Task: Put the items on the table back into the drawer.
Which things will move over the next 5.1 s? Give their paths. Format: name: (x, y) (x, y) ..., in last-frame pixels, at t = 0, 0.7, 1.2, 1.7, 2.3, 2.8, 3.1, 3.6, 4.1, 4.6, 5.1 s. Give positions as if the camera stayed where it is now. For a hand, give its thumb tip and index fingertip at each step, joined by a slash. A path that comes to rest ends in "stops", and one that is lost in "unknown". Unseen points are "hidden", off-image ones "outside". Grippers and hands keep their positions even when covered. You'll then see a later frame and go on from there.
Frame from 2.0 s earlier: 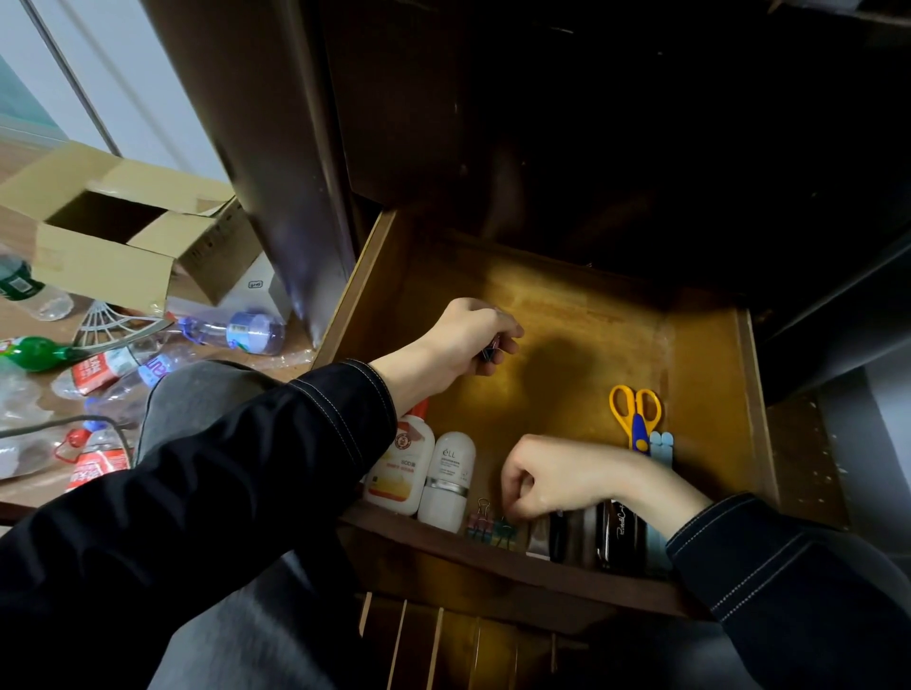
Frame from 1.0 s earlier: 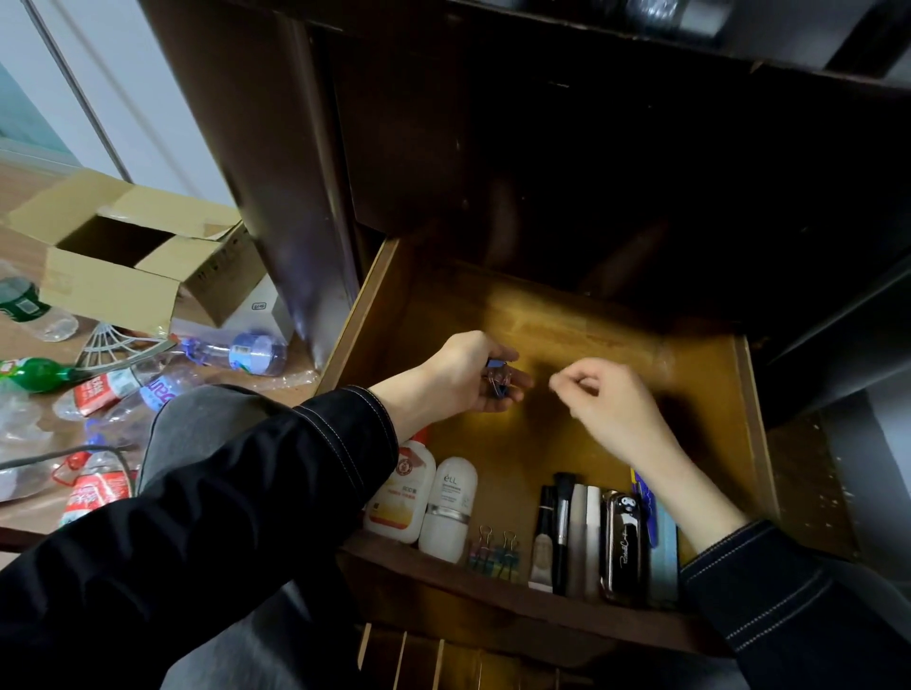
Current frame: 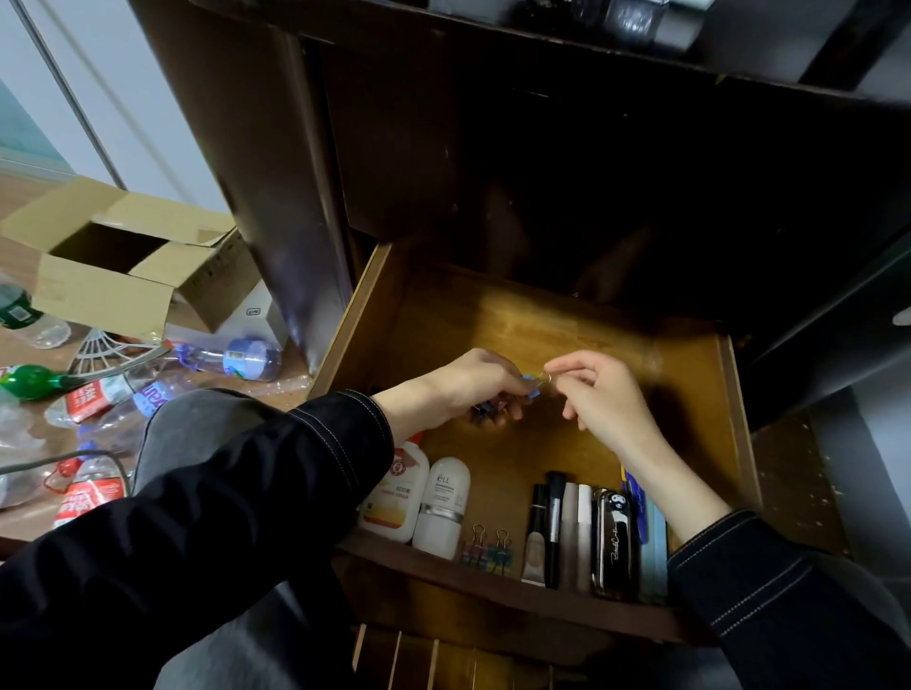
small blue binder clip: (531, 387) (481, 524) (479, 535) stops
small blue binder clip: hidden hidden hidden (483, 395) (505, 405) (526, 396) (527, 421) (504, 532) (502, 541) stops
small pink binder clip: hidden hidden hidden (487, 384) hidden hidden hidden hidden hidden hidden (520, 413)
left hand: (533, 387)/(530, 401) (502, 368)/(503, 382) (502, 370)/(505, 383) (503, 369)/(511, 378) (514, 367)/(520, 384) (525, 390)/(526, 392) (516, 368)/(508, 378) (507, 371)/(510, 381) (507, 372)/(511, 382) (491, 402)/(518, 373) (505, 408)/(527, 361)
right hand: (559, 373)/(545, 369) (482, 502)/(487, 508) (484, 516)/(494, 519) (506, 447)/(517, 467) (511, 406)/(516, 410) (537, 383)/(533, 378) (529, 412)/(533, 417) (504, 512)/(506, 516) (503, 527)/(508, 529) (537, 384)/(535, 394) (523, 401)/(531, 415)

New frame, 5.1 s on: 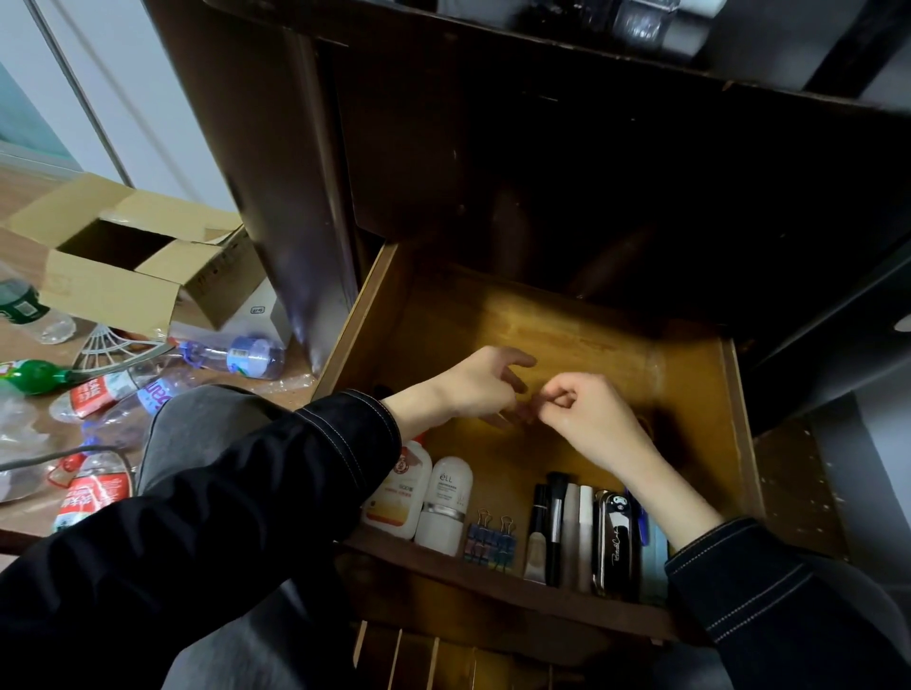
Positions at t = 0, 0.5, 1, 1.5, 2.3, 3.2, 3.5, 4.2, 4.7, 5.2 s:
small yellow binder clip: hidden hidden hidden hidden outside outside outside outside (414, 93) (491, 420)
small blue binder clip: hidden hidden hidden hidden outside outside outside outside (538, 68) (535, 434)
small pink binder clip: (524, 413) (490, 510) (486, 521) stops
left hand: (509, 408)/(530, 362) (490, 384)/(491, 392) (493, 385)/(490, 394) (493, 386)/(490, 395) (497, 350)/(500, 361) outside outside outside (431, 39)/(414, 35) (493, 411)/(494, 417)
right hand: (526, 401)/(534, 416) (496, 494)/(497, 496) (489, 503)/(491, 506) (489, 504)/(491, 507) (528, 416)/(525, 430) outside outside outside (600, 86)/(564, 61) (558, 427)/(539, 429)

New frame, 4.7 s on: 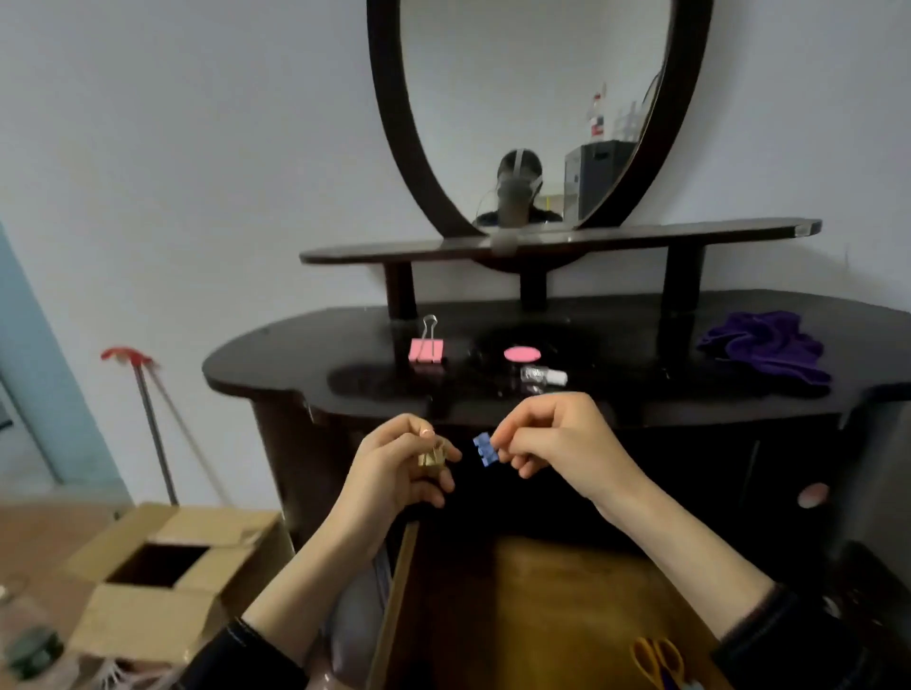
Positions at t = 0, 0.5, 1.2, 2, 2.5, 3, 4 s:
small yellow binder clip: (430, 457) (524, 669) (525, 664) (526, 659) (544, 671) outside outside
small blue binder clip: (485, 448) (567, 676) outside outside stops
left hand: (437, 443)/(431, 445) (523, 657)/(525, 664) (516, 634)/(515, 637) (523, 644)/(522, 648) (539, 676)/(534, 663) (516, 681)/(520, 666) (518, 623)/(513, 634)
right hand: (514, 448)/(495, 451) (584, 662)/(568, 669) outside outside (539, 653)/(541, 662) outside (551, 675)/outside

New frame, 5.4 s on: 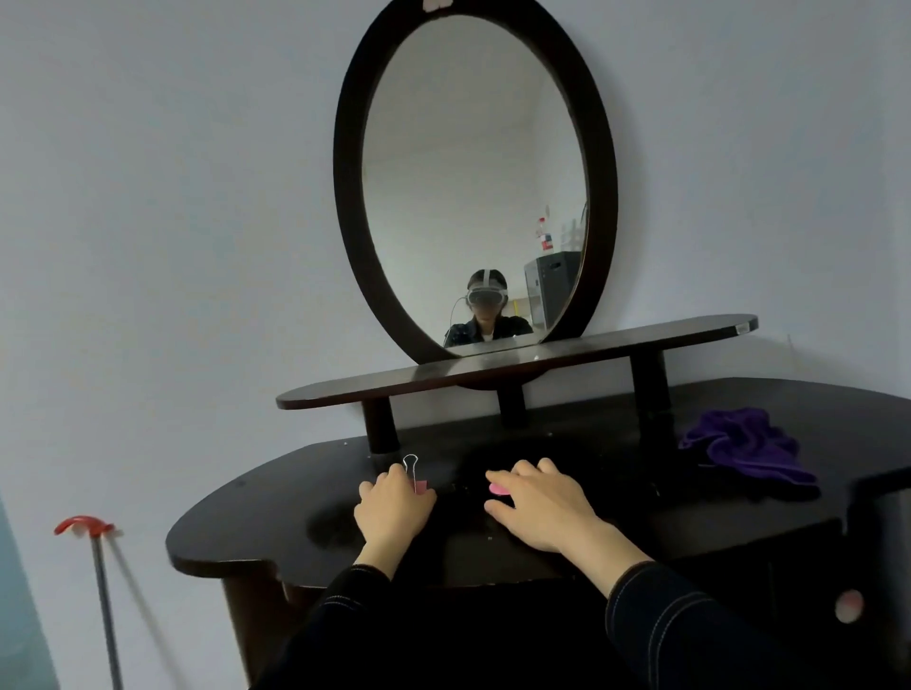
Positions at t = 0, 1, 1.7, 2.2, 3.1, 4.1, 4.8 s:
large pink binder clip: (420, 487) outside outside outside outside outside outside
round black jar with pink lid: (500, 489) outside outside outside outside outside outside
left hand: (425, 487)/(407, 487) outside outside outside outside outside outside
right hand: (485, 499)/(489, 463) outside outside outside outside outside outside

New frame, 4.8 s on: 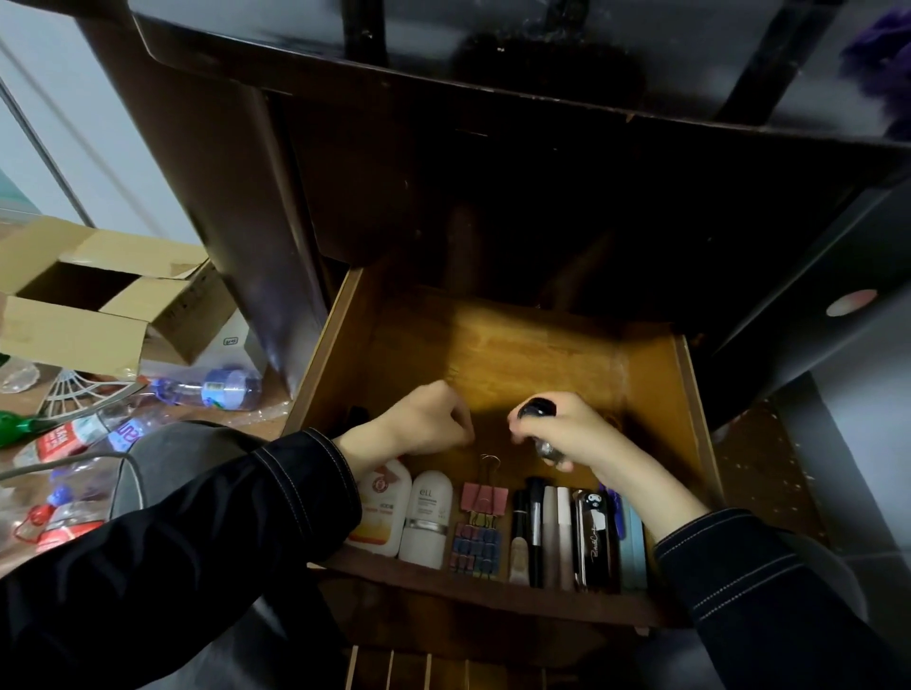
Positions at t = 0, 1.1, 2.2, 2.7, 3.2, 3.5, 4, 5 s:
round black jar with pink lid: (537, 411) (518, 410) (552, 436) (560, 462) (573, 471) stops
small clear bottle with white cap: (548, 450) hidden hidden (577, 450) (580, 443) (579, 444) (580, 409) (384, 405)
left hand: (467, 433)/(471, 437) (507, 422)/(498, 396) (485, 425)/(496, 405) (484, 418)/(493, 414) (484, 419)/(492, 420) (484, 418)/(490, 422) (457, 376)/(467, 377) (323, 369)/(347, 357)
right hand: (508, 424)/(507, 419) (524, 378)/(523, 393) (549, 453)/(548, 412) (584, 469)/(550, 430) (568, 457)/(561, 451) (568, 459)/(552, 450) (565, 420)/(563, 398) (389, 406)/(398, 382)

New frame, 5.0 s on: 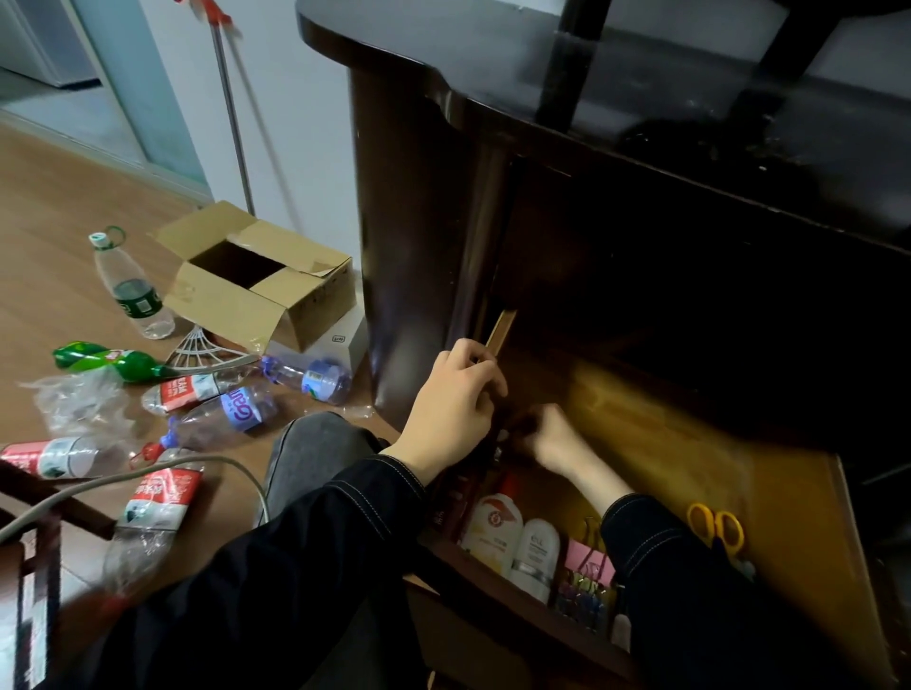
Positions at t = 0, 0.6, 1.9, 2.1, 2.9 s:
wooden drawer: (648, 519) (648, 519) (657, 485) (656, 455) (655, 403)
small clear bottle with white cap: (503, 441) (493, 472) hidden hidden hidden
left hand: (476, 397)/(500, 392) (482, 397)/(503, 393) (565, 530)/(525, 492) (576, 483)/(548, 452) (589, 495)/(557, 395)
right hand: (506, 443)/(514, 421) (527, 436)/(525, 423) (715, 610)/(731, 594) (716, 552)/(729, 538) (683, 507)/(791, 493)

